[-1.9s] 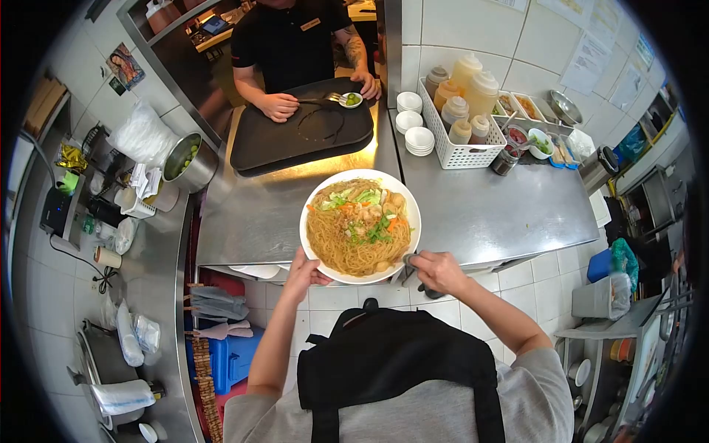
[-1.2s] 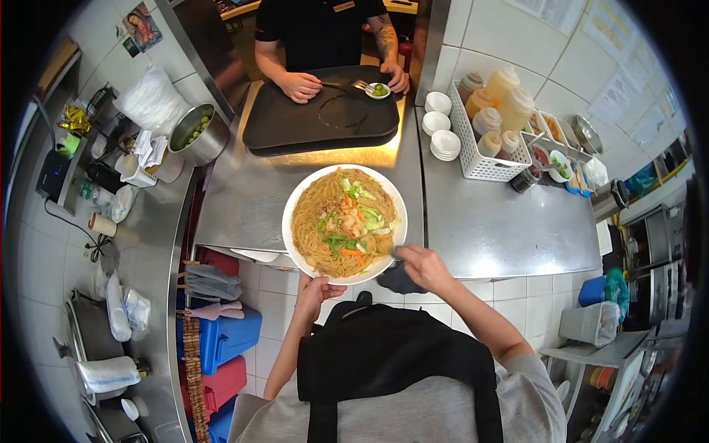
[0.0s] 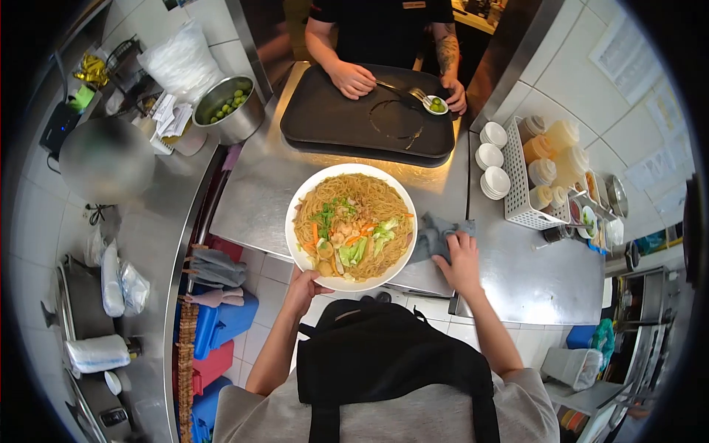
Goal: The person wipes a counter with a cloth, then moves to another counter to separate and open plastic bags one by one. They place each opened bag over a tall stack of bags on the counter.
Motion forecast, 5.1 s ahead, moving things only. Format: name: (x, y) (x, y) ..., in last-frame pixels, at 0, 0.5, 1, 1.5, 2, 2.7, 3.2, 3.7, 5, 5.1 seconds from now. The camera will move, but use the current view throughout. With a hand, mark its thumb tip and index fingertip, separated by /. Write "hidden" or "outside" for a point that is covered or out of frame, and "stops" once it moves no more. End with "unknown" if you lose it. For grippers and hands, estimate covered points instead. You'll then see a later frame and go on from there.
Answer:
white plate of noodles: (351, 227) (356, 215) (337, 199) (342, 180) (366, 151) (348, 95) (328, 78) stops
gray cleaning cloth: (439, 238) (417, 197) (406, 173) (428, 223) (342, 244) (399, 267) (372, 241) (262, 254) (150, 216) (160, 203)
left hand: (317, 269)/(315, 250) (310, 254)/(307, 234) (295, 226)/(297, 206) (306, 221)/(310, 199) (324, 185)/(331, 166) (330, 122)/(327, 112) (320, 159)/(318, 143) (234, 243)/(244, 235) (102, 223)/(100, 213) (110, 239)/(106, 231)
right hand: (447, 246)/(453, 234) (415, 193)/(414, 185) (390, 151)/(390, 142) (447, 203)/(423, 186) (401, 194)/(381, 182) (402, 254)/(437, 236) (372, 224)/(379, 213) (219, 177)/(205, 155) (128, 209)/(124, 208) (127, 191)/(123, 189)

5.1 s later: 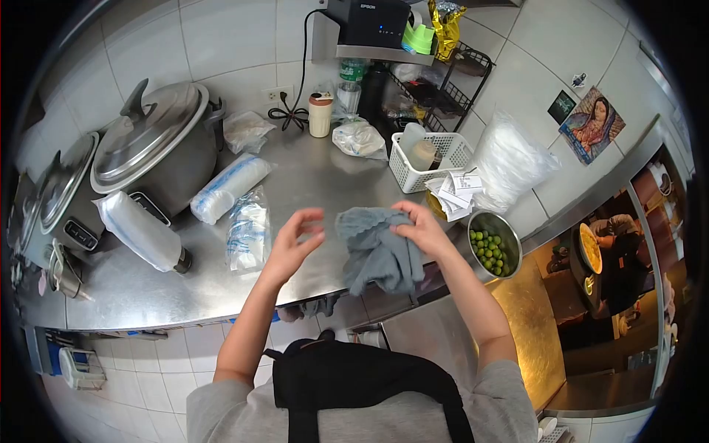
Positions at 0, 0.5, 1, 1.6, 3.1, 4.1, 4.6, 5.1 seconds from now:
gray cleaning cloth: (379, 250) (395, 232) (395, 232) (395, 232) outside outside outside outside
left hand: (321, 232)/(322, 213) (334, 327)/(337, 316) (351, 402)/(371, 396) (373, 284)/(381, 269) outside outside outside outside
right hand: (392, 226)/(387, 214) (403, 298)/(404, 279) (388, 440)/(396, 434) outside outside outside unknown

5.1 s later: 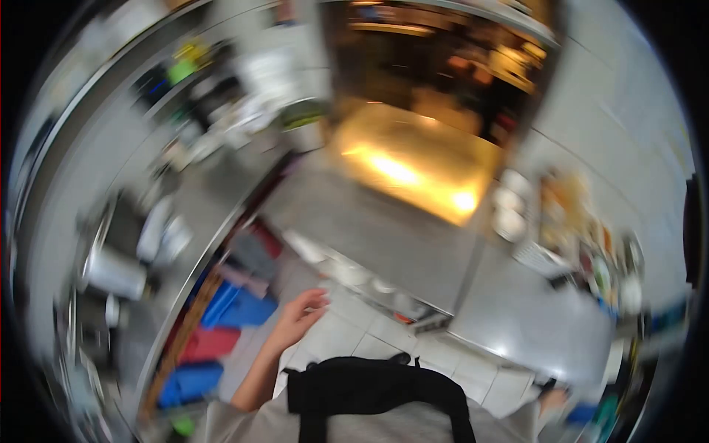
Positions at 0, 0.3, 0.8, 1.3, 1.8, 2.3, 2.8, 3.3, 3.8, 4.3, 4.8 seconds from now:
gray cleaning cloth: (548, 389) (442, 334) (234, 193) (234, 184) stops
clear plastic bag: hidden hidden hidden (156, 239) (146, 256) (134, 335) (136, 346) (138, 347) (130, 313) (118, 302) (105, 276)
left hand: (323, 307)/(325, 291) (232, 343)/(233, 328) (166, 362)/(164, 352) (147, 307)/(144, 300) (115, 252)/(118, 250) (117, 334)/(117, 332) (111, 350)/(110, 348) (103, 353)/(98, 356) (109, 313)/(112, 320) (95, 291)/(97, 294) (79, 266)/(82, 264)
right hand: (562, 371)/(565, 376) (385, 347)/(391, 337) (196, 209)/(189, 196) (165, 239)/(163, 237) (118, 212)/(120, 224) (117, 290)/(122, 302) (139, 335)/(140, 337) (115, 319)/(118, 319) (112, 297)/(112, 293) (105, 293)/(104, 291) (90, 238)/(92, 239)

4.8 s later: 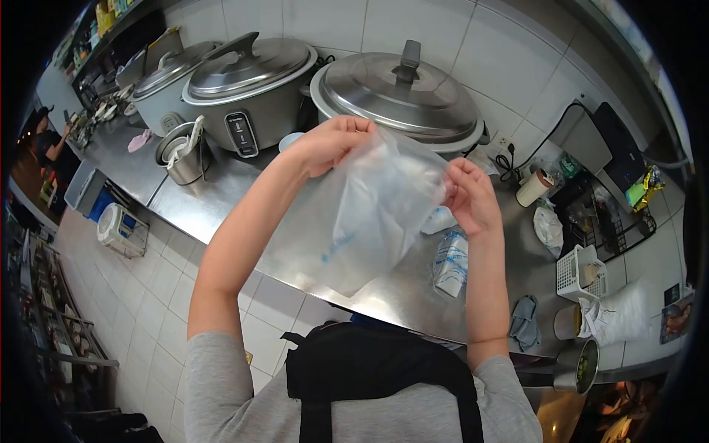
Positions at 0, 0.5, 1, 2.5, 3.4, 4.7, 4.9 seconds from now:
clear plastic bag: (379, 208) (416, 212) (395, 185) (385, 193) stops
clear plastic bag: hidden hidden hidden hidden hidden (450, 280) (409, 271)
left hand: (377, 136)/(383, 143) (355, 158)/(363, 163) (351, 184)/(355, 188) (359, 278)/(362, 267) (462, 277)/(462, 270) (476, 275)/(477, 266) (411, 248)/(409, 257)
right hand: (456, 166)/(452, 168) (424, 173)/(420, 163) (423, 166)/(419, 161) (445, 290)/(449, 287) (508, 279)/(508, 281) (488, 248)/(486, 245) (461, 245)/(447, 243)

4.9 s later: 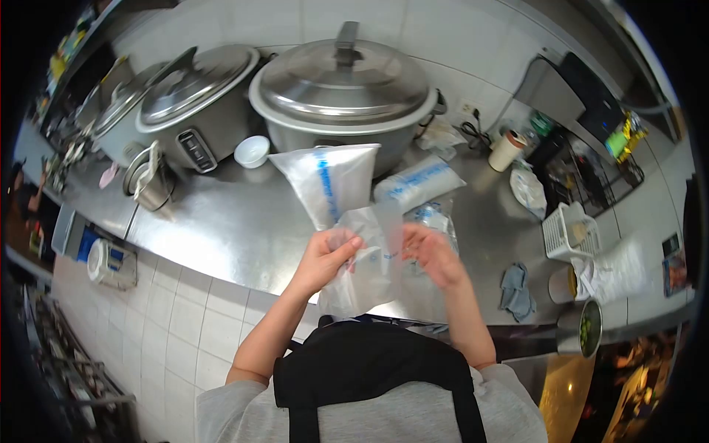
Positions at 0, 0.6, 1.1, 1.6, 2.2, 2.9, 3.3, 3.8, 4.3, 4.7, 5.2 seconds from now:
clear plastic bag: (366, 264) (296, 301) (287, 266) (272, 273) (307, 274) (341, 183) (332, 190) (328, 186) stops
left hand: (363, 239)/(364, 248) (306, 259)/(296, 247) (299, 247)/(289, 235) (276, 241)/(268, 230) (298, 245)/(297, 253) (310, 198)/(314, 200) (319, 199)/(320, 203) (309, 223)/(310, 220) (318, 266)/(316, 259) (405, 274)/(407, 261) (429, 264)/(432, 249)
right hand: (420, 227)/(405, 226) (317, 263)/(329, 263) (325, 283)/(326, 265) (324, 270)/(326, 260) (388, 234)/(380, 224) (369, 183)/(366, 186) (360, 193)/(361, 200) (370, 215)/(369, 212) (402, 275)/(404, 273) (447, 256)/(451, 248) (446, 263)/(458, 241)

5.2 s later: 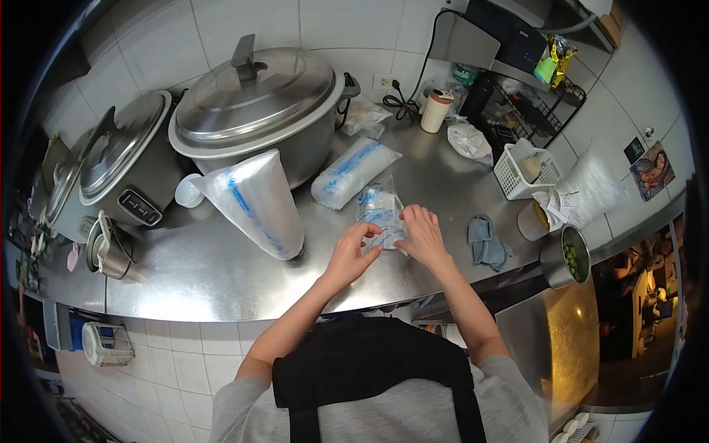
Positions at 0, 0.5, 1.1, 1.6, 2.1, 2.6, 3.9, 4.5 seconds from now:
clear plastic bag: (384, 227) (384, 231) (375, 245) (266, 273) (278, 299) (268, 273) (280, 194) (267, 191)
left hand: (380, 245)/(378, 230) (365, 252)/(362, 237) (375, 239)/(371, 219) (226, 261)/(229, 258) (263, 278)/(258, 285) (261, 274)/(258, 282) (239, 202)/(246, 203) (260, 208)/(259, 211)
right hand: (400, 239)/(405, 214) (401, 229)/(404, 222) (373, 201)/(364, 189) (303, 262)/(299, 262) (274, 284)/(285, 278) (288, 289)/(286, 283) (286, 184)/(281, 184) (286, 195)/(289, 199)

